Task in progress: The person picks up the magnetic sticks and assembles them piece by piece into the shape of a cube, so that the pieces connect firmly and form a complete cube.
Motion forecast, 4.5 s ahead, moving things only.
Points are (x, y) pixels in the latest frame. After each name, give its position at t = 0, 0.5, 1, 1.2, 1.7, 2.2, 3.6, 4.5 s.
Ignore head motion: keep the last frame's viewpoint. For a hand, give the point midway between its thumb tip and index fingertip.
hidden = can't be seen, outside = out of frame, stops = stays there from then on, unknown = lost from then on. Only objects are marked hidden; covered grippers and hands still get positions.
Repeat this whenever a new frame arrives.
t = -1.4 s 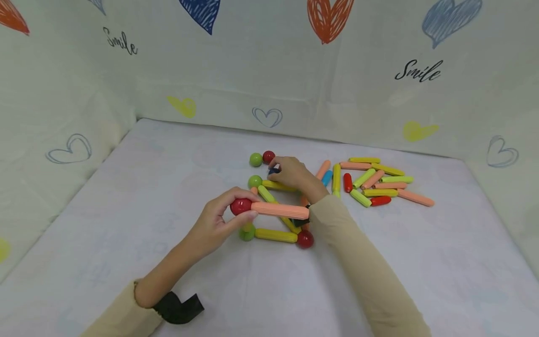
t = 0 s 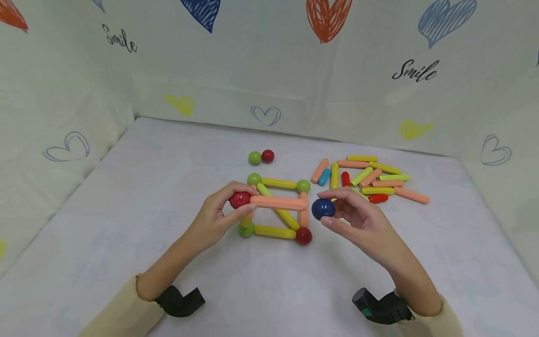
long peach magnetic stick: (412, 195) (412, 195) (412, 195) (412, 195) (410, 195) (409, 196) (385, 202) (315, 226)
right hand: (321, 211) (316, 210) (328, 207) (341, 199) (390, 180) (410, 193) (381, 206) (308, 231)

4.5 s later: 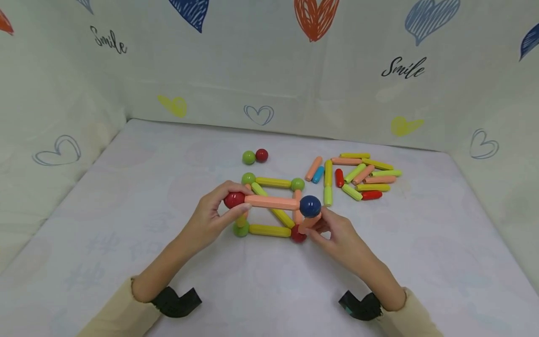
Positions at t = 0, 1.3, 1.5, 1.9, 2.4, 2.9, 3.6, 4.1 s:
right hand: (303, 228) (301, 228) (309, 222) (332, 200) (349, 190) (354, 191) (351, 192) (345, 188)

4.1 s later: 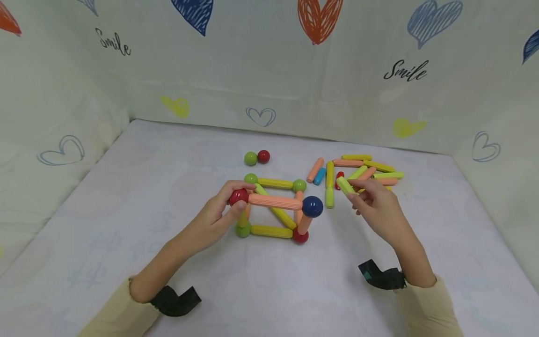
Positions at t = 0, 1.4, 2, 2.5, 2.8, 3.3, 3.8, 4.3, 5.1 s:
short light green magnetic stick: (346, 187) (254, 210) stops
long yellow magnetic stick: (376, 189) (376, 189) (376, 189) (376, 189) (376, 189) (374, 190) (376, 192) (382, 191) (344, 200)
short red magnetic stick: (372, 197) (372, 197) (372, 197) (372, 197) (372, 197) (372, 197) (370, 200) (384, 219) (386, 219)
right hand: (347, 190) (255, 215) (262, 220) (294, 259) (345, 209) (372, 184) (374, 190) (382, 192) (337, 201)

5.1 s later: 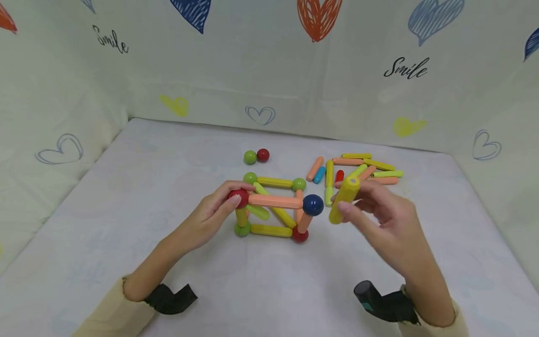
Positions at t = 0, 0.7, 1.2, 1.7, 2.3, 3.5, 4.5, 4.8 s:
long peach magnetic stick: (275, 201) (274, 201) (274, 201) (275, 201) (275, 203) (274, 204) (264, 200) (251, 198)
dark blue magnetic ball: (312, 205) (311, 204) (311, 205) (312, 205) (312, 206) (312, 209) (298, 215) (278, 223)
long peach magnetic stick: (305, 223) (305, 223) (305, 223) (305, 223) (305, 223) (304, 226) (292, 232) (275, 241)
short light green magnetic stick: (259, 212) (259, 212) (259, 212) (259, 212) (259, 212) (256, 212) (247, 203) (238, 199)
long yellow magnetic stick: (344, 200) (276, 228) (272, 224) (272, 224) (274, 222) (280, 225) (270, 223) (256, 226)
left hand: (246, 197) (244, 196) (243, 196) (244, 197) (244, 198) (241, 192) (235, 216) (229, 207)
right hand: (337, 200) (274, 239) (272, 233) (271, 231) (273, 230) (292, 242) (282, 249) (271, 256)

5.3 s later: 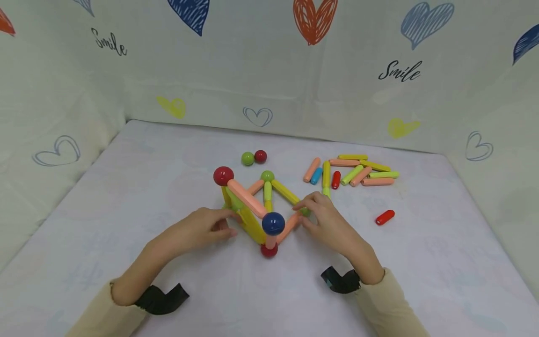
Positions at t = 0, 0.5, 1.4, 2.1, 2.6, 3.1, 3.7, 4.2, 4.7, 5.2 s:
magnetic stick and ball frame: (263, 210) (263, 210) (273, 208) stops
long peach magnetic stick: (247, 198) (248, 199) (250, 179) stops
dark blue magnetic ball: (273, 224) (272, 225) (247, 210) stops
long peach magnetic stick: (270, 241) (270, 242) (247, 228) stops
left hand: (231, 232) (247, 237) (248, 212) (243, 211) (234, 190) (247, 211) stops
right hand: (294, 220) (293, 216) (296, 242) (299, 238) (333, 209) (357, 184) (357, 185) (357, 176) (357, 170) (344, 188)

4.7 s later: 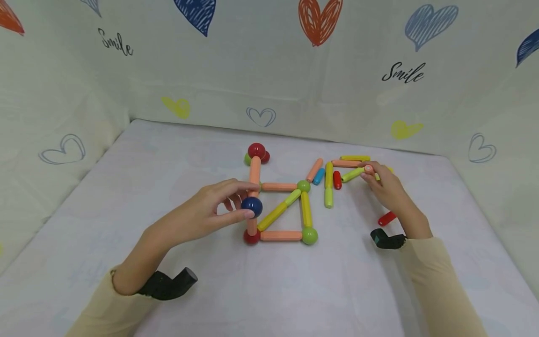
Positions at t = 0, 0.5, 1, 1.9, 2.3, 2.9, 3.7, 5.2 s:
long peach magnetic stick: (371, 172) (356, 181) (304, 208) (290, 210) stops
red magnetic ball: (265, 157) (265, 157) (265, 157) (265, 157) (265, 157) (265, 157) (265, 156) (332, 202)
left hand: (252, 206) (251, 206) (251, 207) (253, 208) (260, 212) stops
right hand: (360, 170) (348, 188) (302, 214) (299, 215) (298, 215) (298, 188) (257, 155) (331, 204)

